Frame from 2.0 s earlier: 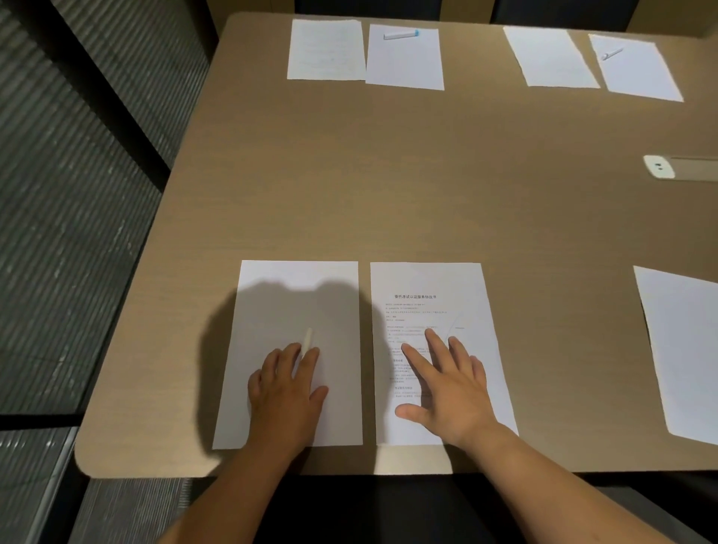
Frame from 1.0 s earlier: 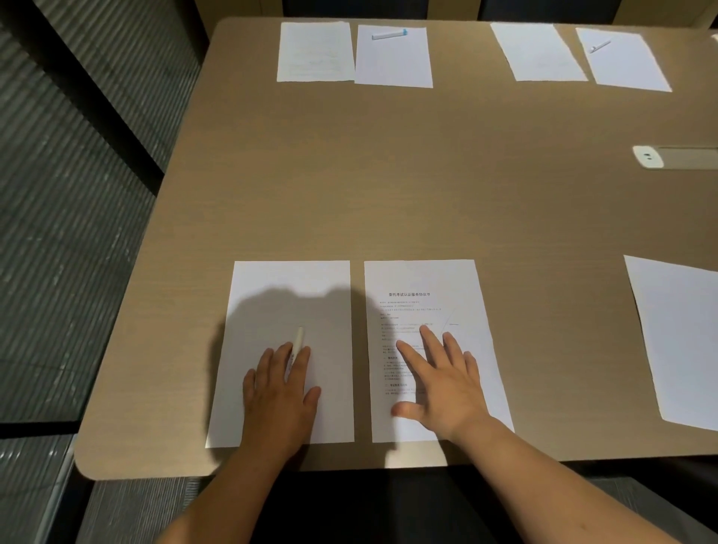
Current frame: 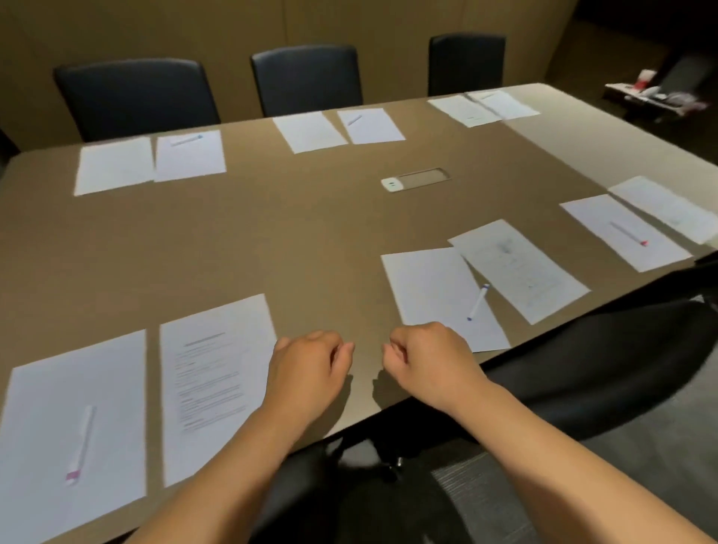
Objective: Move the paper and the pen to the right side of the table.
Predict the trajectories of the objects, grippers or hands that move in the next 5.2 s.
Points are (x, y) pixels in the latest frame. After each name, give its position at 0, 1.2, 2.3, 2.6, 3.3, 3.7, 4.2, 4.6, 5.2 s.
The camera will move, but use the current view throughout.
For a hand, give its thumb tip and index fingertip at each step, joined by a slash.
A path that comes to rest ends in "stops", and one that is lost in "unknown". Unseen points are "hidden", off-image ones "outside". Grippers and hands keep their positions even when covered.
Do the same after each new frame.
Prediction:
blank white sheet: (440, 298) (450, 295) (447, 294) (451, 291) (464, 281) (498, 275) hidden hidden hidden
sheet with calendar sketch: (517, 268) (502, 280) (493, 293) (495, 292) (499, 288) (488, 278) stops
white pen with blue cap: (478, 302) (495, 292) (459, 287) (462, 285) (471, 277) (503, 275) hidden hidden hidden
left hand: (346, 341)/(333, 365) (490, 308)/(497, 284) (487, 313)/(455, 293) (486, 314)/(456, 295) (489, 303)/(466, 292) (577, 250)/(572, 259) (712, 215)/(696, 212) (699, 215)/(682, 207) (675, 234)/(653, 213)
right hand: (386, 343)/(409, 361) (541, 281)/(522, 256) (512, 310)/(492, 273) (513, 310)/(492, 273) (517, 297)/(500, 267) (628, 239)/(636, 240) outside outside (715, 211)/(694, 201)

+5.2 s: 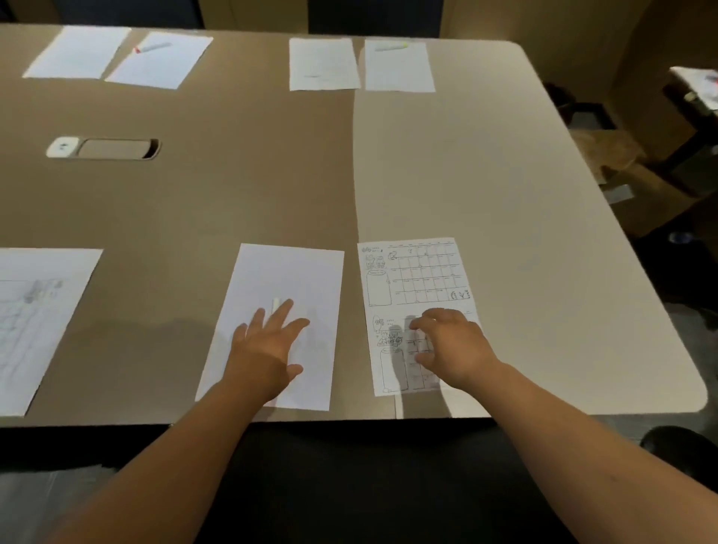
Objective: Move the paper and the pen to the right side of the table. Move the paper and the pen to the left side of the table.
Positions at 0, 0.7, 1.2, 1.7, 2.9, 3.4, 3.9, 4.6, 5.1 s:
white pen with orange cap: (273, 320) (288, 320) (286, 321) stops
left hand: (305, 362)/(306, 313) (325, 360)/(298, 307) (322, 363)/(294, 308) (368, 320)/(350, 335) outside outside outside outside outside
right hand: (415, 352)/(409, 318) (401, 369)/(404, 312) (401, 372)/(402, 314) (452, 322)/(470, 343) outside outside outside outside outside

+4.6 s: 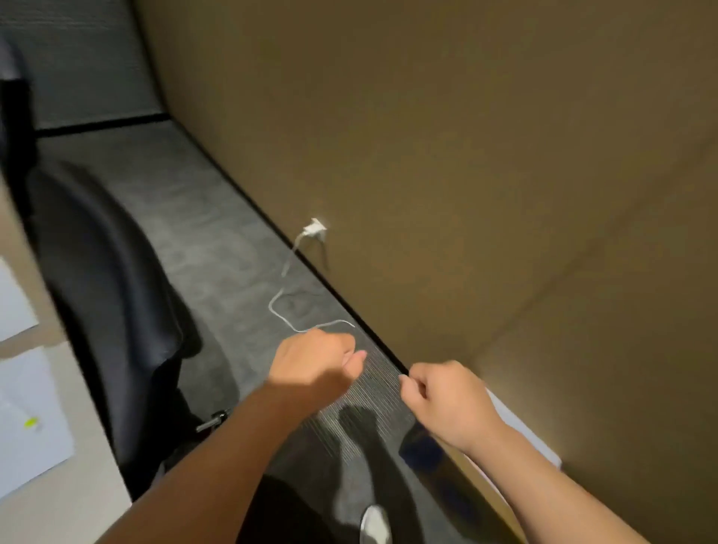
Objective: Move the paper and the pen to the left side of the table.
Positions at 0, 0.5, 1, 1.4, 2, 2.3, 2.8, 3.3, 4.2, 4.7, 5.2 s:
blank white sheet: (25, 421) (25, 421) (25, 421) (25, 421) outside outside outside outside outside outside outside
printed sheet with blacked-out line: (11, 303) (11, 303) (11, 303) (11, 303) outside outside outside outside outside outside outside
white pen with yellow cap: (17, 411) (17, 411) (17, 411) (5, 407) outside outside hidden hidden outside outside hidden
left hand: (362, 341)/(331, 358) (226, 188)/(210, 210) (9, 158)/(24, 186) outside outside outside outside outside outside outside outside
right hand: (402, 371)/(432, 395) (261, 210)/(289, 211) (44, 136)/(85, 125) outside outside outside outside outside outside outside outside

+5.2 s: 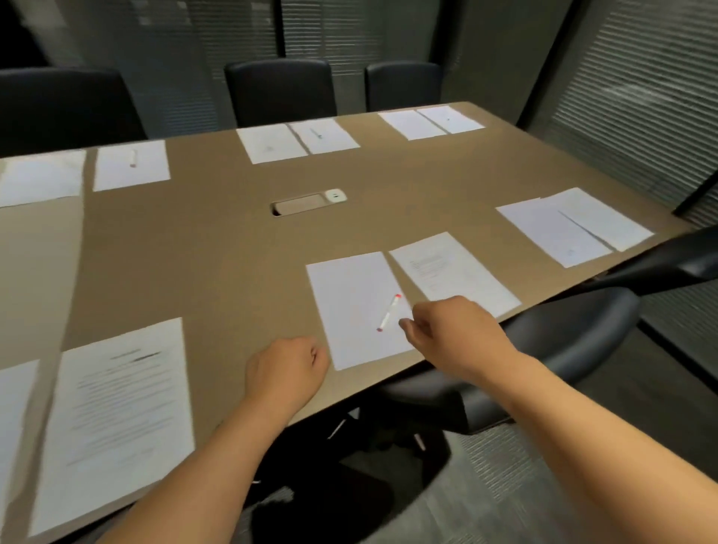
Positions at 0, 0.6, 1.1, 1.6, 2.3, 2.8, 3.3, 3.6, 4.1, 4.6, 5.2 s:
blank white sheet: (361, 306) (361, 306) (361, 306) (357, 314) (353, 327) (351, 328) (346, 325) stops
white pen with red cap: (389, 312) (394, 305) (398, 300) (386, 310) (378, 310) (377, 306) (382, 302) (382, 302) hidden hidden hidden
left hand: (318, 345)/(300, 371) (421, 274)/(418, 286) (409, 291)/(405, 283) (402, 316)/(394, 309) (407, 314)/(380, 302) (405, 317)/(380, 303) (420, 285)/(407, 299) (487, 255)/(483, 269) (634, 210)/(628, 222) (643, 203)/(638, 216) (597, 225)/(586, 222)
right hand: (402, 317)/(437, 335) (490, 280)/(516, 289) (471, 280)/(468, 274) (470, 302)/(446, 277) (465, 309)/(440, 275) (465, 309)/(440, 275) (466, 275)/(462, 270) (527, 246)/(544, 255) (678, 210)/(702, 219) (687, 202)/(701, 210) (632, 215)/(620, 214)

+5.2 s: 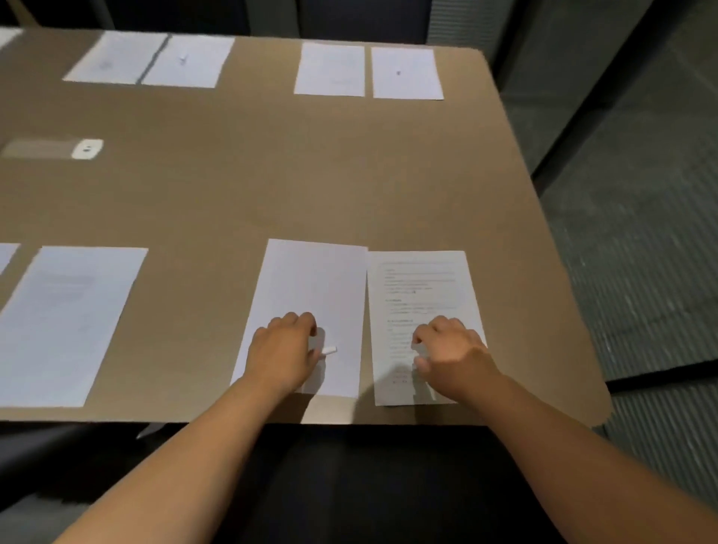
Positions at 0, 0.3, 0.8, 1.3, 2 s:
blank white sheet: (307, 314) (307, 315) (307, 316) (297, 326) (298, 325)
white pen with light blue cap: (314, 354) (314, 356) (308, 326) (299, 338) hidden
left hand: (319, 344)/(312, 329) (315, 343)/(311, 337) (317, 335)/(317, 315) (312, 350)/(308, 325) (311, 336)/(304, 316)
right hand: (416, 354)/(415, 339) (406, 352)/(403, 325) (397, 365)/(402, 310) (397, 368)/(400, 313) (395, 348)/(401, 307)

